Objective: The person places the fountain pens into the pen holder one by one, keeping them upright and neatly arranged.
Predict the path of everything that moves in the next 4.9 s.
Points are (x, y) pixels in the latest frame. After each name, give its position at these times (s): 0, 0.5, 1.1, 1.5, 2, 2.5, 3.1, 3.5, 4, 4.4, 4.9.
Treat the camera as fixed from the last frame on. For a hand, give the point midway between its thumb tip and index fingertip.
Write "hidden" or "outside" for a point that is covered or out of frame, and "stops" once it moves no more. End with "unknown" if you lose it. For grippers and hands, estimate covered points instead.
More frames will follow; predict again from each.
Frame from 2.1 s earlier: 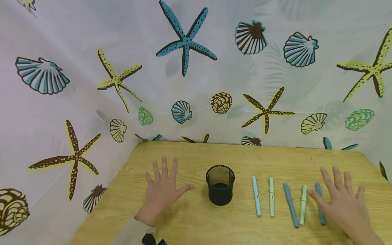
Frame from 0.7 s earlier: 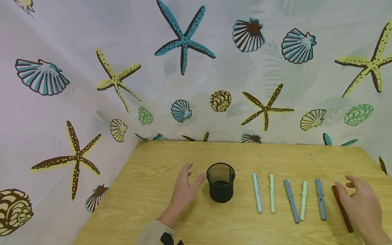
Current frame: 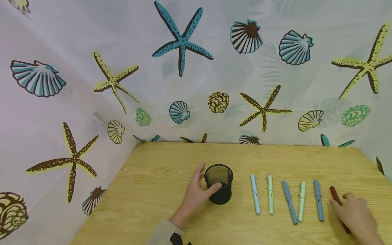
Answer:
dark red fountain pen: (339, 206) (339, 206) (338, 206) (340, 205) (334, 200) (322, 191) (308, 183) (296, 178) (282, 174) (272, 168) (259, 159)
left hand: (200, 167) (203, 168) (206, 168) stops
right hand: (313, 191) (311, 191) (312, 193) (313, 187) (307, 181) (296, 172) (286, 168) (276, 165) (264, 162) (254, 158) (243, 150)

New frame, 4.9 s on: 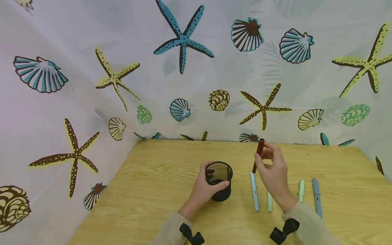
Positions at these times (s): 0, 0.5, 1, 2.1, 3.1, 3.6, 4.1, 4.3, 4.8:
dark red fountain pen: (258, 157) (243, 154) (232, 154) (224, 164) (212, 172) stops
right hand: (243, 147) (229, 144) (219, 145) (209, 152) (219, 156) (230, 159) (248, 161) (254, 160) (266, 161)

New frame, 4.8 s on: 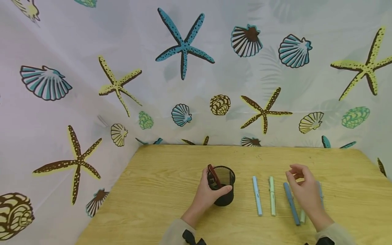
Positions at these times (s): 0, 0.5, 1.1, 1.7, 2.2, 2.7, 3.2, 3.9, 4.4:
slate blue fountain pen: (322, 198) (322, 198) (322, 198) (320, 202) (319, 202) (320, 203) (317, 198) (311, 190) (303, 184)
right hand: (268, 164) (290, 165) (297, 173) (295, 182) (293, 189) (296, 188) (293, 180) (287, 175) (278, 169)

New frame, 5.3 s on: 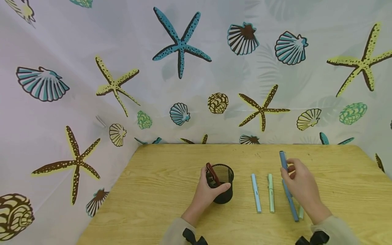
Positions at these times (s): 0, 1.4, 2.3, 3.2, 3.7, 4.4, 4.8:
slate blue fountain pen: (286, 173) (260, 161) (243, 154) (230, 161) (226, 171) (222, 171) (222, 171)
right hand: (264, 161) (240, 150) (226, 144) (215, 148) (214, 155) (219, 158) (225, 159)

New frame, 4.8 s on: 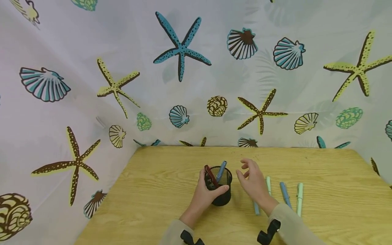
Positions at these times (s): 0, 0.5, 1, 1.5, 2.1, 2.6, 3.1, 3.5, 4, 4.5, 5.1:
pale green fountain pen: (300, 201) (300, 201) (300, 201) (300, 201) (300, 201) (300, 201) (299, 200) (299, 199) (305, 196) (308, 195) (307, 189)
right hand: (224, 161) (234, 162) (239, 165) (251, 167) (264, 172) (278, 175) (279, 182) (280, 187) (280, 186) (283, 185) (282, 177)

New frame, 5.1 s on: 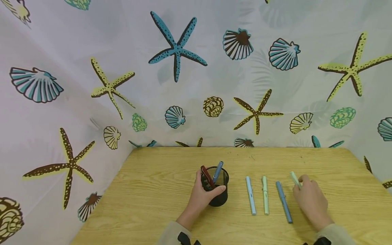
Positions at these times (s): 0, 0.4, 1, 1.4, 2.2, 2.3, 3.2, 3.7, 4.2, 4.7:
pale green fountain pen: (301, 190) (302, 186) (294, 178) (289, 177) (276, 169) (273, 168) (253, 164) (244, 162) (237, 164) (233, 167)
right hand: (278, 177) (278, 172) (271, 164) (266, 162) (255, 156) (253, 156) (236, 153) (226, 151) (221, 151) (218, 155)

